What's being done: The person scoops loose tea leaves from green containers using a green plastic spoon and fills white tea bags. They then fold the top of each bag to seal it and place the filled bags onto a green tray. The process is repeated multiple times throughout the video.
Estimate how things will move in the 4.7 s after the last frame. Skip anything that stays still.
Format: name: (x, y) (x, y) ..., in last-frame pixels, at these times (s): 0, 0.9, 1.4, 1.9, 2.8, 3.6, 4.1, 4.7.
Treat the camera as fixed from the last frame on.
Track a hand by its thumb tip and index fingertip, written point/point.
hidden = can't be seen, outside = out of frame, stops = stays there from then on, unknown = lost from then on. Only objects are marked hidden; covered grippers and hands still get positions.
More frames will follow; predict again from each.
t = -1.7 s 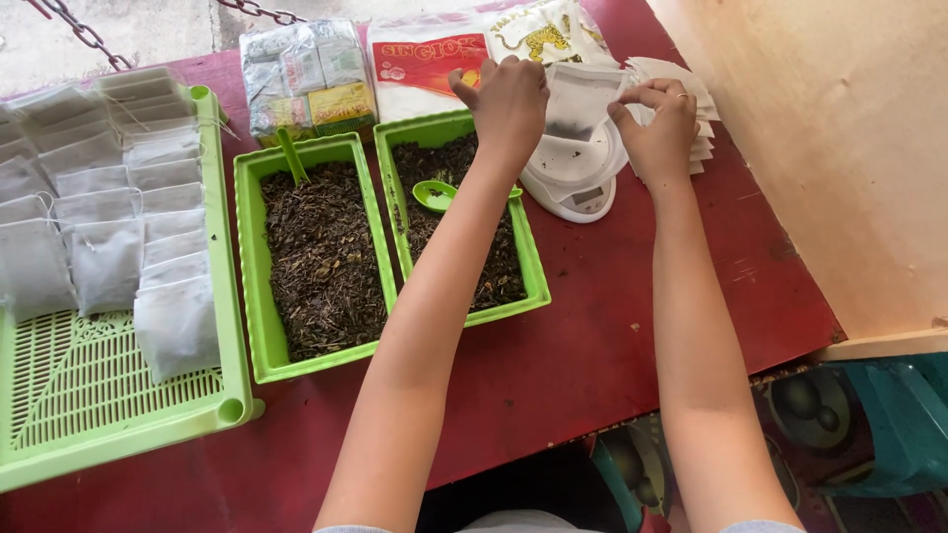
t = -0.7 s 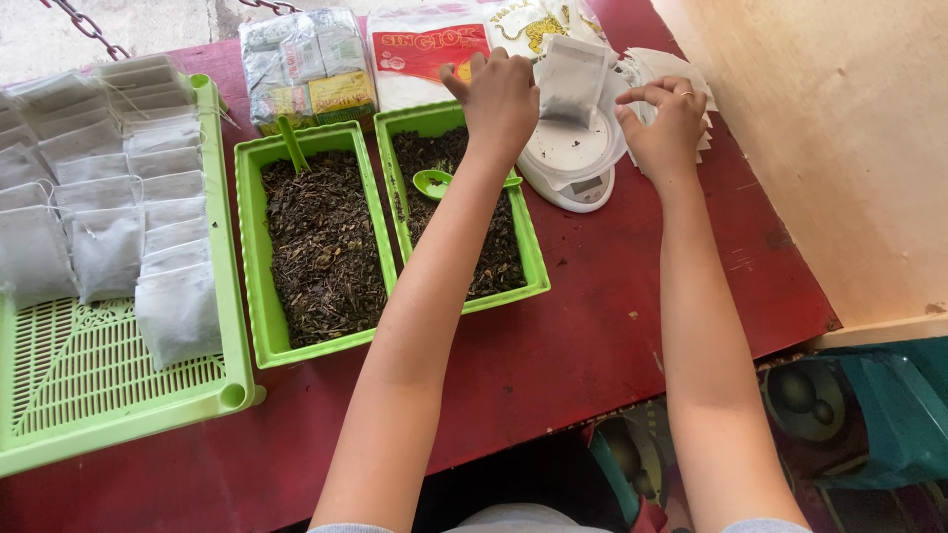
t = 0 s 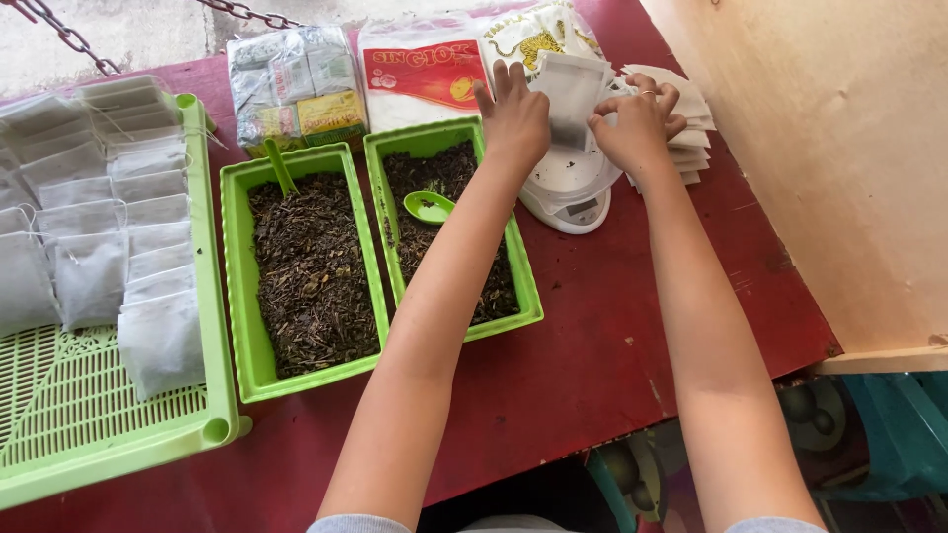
white filled tea bag: (569, 101) (391, 93) (91, 224) (2, 312) (16, 309) stops
white drawstring tea bag: hidden hidden hidden hidden hidden (666, 110) (661, 100) (603, 93)
left hand: (524, 129)/(535, 123) (341, 105)/(342, 113) (18, 237)/(12, 247) outside (241, 157)/(239, 162) (628, 119)/(629, 121) (637, 132)/(636, 126) (592, 38)/(593, 82)
right hand: (590, 119)/(591, 123) (428, 110)/(427, 108) (114, 215)/(117, 204) (47, 323)/(56, 316) (280, 155)/(281, 152) (687, 127)/(678, 122) (651, 118)/(661, 112) (585, 73)/(588, 73)

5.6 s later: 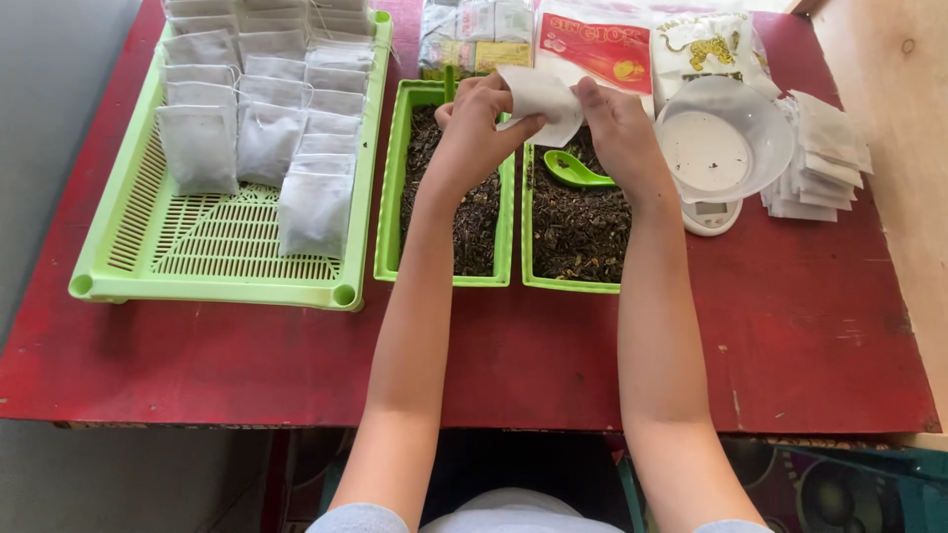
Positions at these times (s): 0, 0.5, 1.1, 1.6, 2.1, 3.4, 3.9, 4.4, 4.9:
white drawstring tea bag: (539, 104) (551, 131) (572, 132) (555, 137) (551, 133) (544, 127) (541, 128) (561, 121) (553, 126)
left hand: (550, 121)/(536, 117) (530, 131)/(525, 125) (564, 125)/(539, 102) (548, 114)/(539, 118) (544, 120)/(538, 121) (556, 120)/(536, 119) (559, 114)/(544, 118) (542, 154)/(533, 139) (537, 157)/(541, 129)
right hand: (582, 78)/(576, 129) (580, 112)/(579, 86) (572, 109)/(588, 111) (597, 89)/(570, 99) (569, 107)/(571, 98) (578, 98)/(583, 98) (571, 112)/(574, 102) (597, 94)/(604, 92) (585, 115)/(590, 103)

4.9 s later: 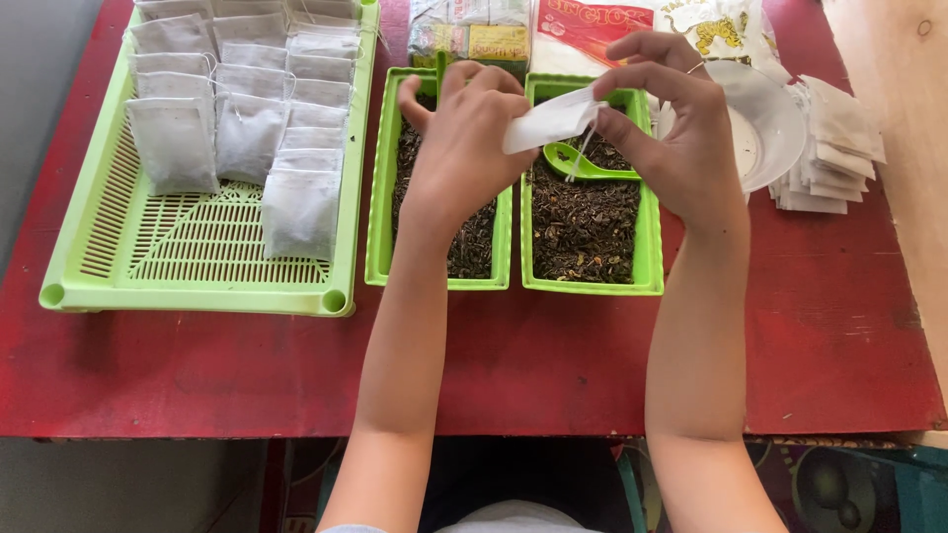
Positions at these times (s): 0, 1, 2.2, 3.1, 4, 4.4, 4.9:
white drawstring tea bag: (551, 121) (525, 118) (528, 110) (520, 121) (533, 87) (512, 86) (531, 100)
green plastic spoon: (587, 167) (592, 169) (592, 117) (652, 105) (628, 42) (616, 133) (603, 161)
left hand: (534, 154)/(538, 123) (484, 152)/(488, 125) (498, 146)/(495, 121) (473, 159)/(476, 151) (532, 131)/(504, 122) (505, 131)/(481, 116) (523, 143)/(494, 129)
right hand: (587, 110)/(591, 97) (632, 191)/(634, 175) (614, 108)/(617, 101) (737, 72)/(736, 80) (726, 47)/(724, 34) (641, 111)/(653, 97) (620, 123)/(626, 126)

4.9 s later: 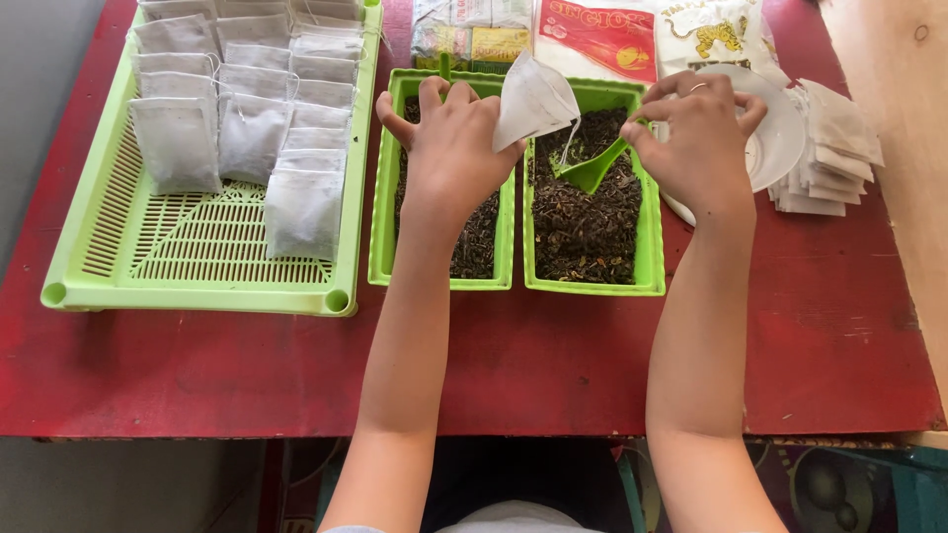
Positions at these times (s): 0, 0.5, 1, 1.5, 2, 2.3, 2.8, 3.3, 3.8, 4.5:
white drawstring tea bag: (533, 102) (538, 110) (528, 120) (557, 126) (532, 96) (527, 98) (556, 101) (581, 112) (588, 92) (603, 76)
green plastic spoon: (604, 163) (627, 143) (645, 137) (650, 90) (677, 49) (604, 142) (593, 162) stops
left hand: (525, 145)/(497, 131) (523, 149)/(505, 136) (500, 158)/(489, 148) (544, 166)/(521, 159) (533, 138)/(505, 135) (528, 138)/(496, 135) (550, 145)/(519, 139) (550, 125)/(552, 99) (540, 102)/(527, 110) (578, 161)/(556, 106)
right hand: (622, 126)/(628, 129) (658, 108)/(662, 109) (689, 100)/(702, 95) (721, 56)/(714, 62) (776, 27)/(762, 44) (643, 111)/(653, 115) (585, 126)/(596, 100) (629, 81)/(628, 84) (640, 72)/(643, 74) (628, 94)/(628, 84)

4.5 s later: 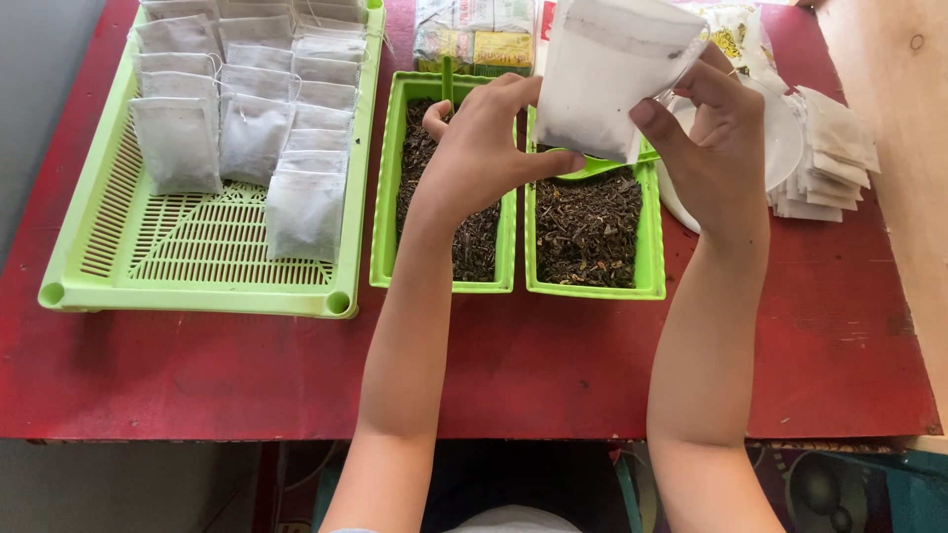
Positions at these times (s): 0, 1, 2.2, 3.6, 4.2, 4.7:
white drawstring tea bag: (607, 80) (618, 67) (612, 102) (594, 140) (585, 139) (589, 129)
left hand: (582, 164)/(560, 110) (587, 153)/(564, 113) (594, 169)/(560, 159) (603, 123)/(593, 104) (576, 102)/(573, 100) (597, 123)/(568, 95)
right hand: (632, 98)/(632, 89) (600, 135)/(606, 117) (591, 126)/(621, 73) (607, 108)/(614, 98) (652, 90)/(608, 86) (605, 110)/(620, 104)

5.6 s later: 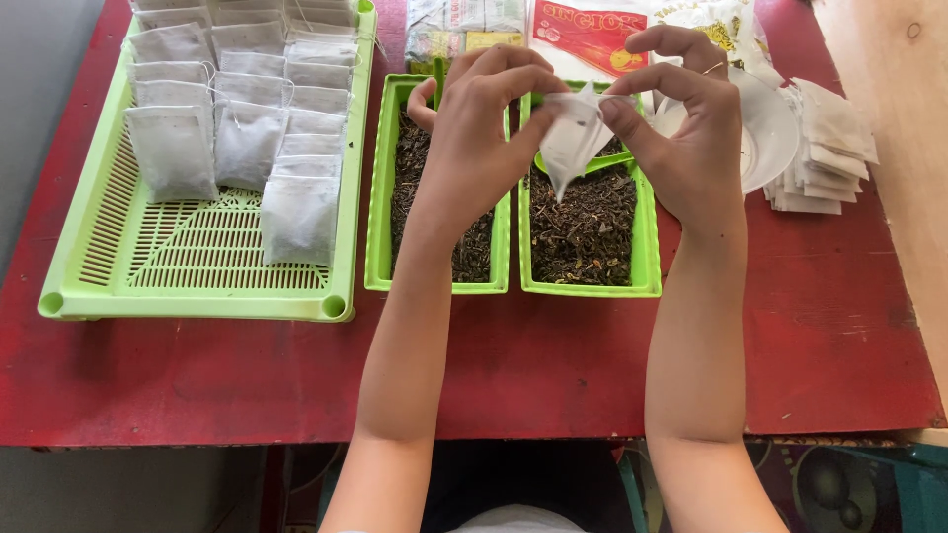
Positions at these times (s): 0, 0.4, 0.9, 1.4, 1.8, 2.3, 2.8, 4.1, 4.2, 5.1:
white drawstring tea bag: (572, 136) (568, 146) (565, 146) (549, 133) (554, 134) (557, 133) (554, 130) (522, 143) (525, 145) (530, 112)
green plastic spoon: (604, 160) (604, 160) (604, 160) (604, 160) (599, 161) (596, 134) (603, 120) (637, 118) (636, 116) (598, 135)
left hand: (562, 107)/(564, 99) (576, 116)/(565, 121) (590, 210)/(574, 115) (519, 175)/(509, 143) (521, 174)/(513, 143) (519, 176)/(516, 143) (521, 168)/(512, 137) (484, 176)/(473, 162) (495, 181)/(480, 164) (535, 143)/(494, 172)
right hand: (598, 100)/(608, 101) (590, 107)/(603, 110) (601, 123)/(610, 112) (632, 156)/(634, 141) (625, 162)/(626, 150) (602, 139)/(607, 127) (609, 116)/(624, 109) (727, 71)/(727, 88) (729, 68)/(729, 82) (651, 100)/(669, 102)

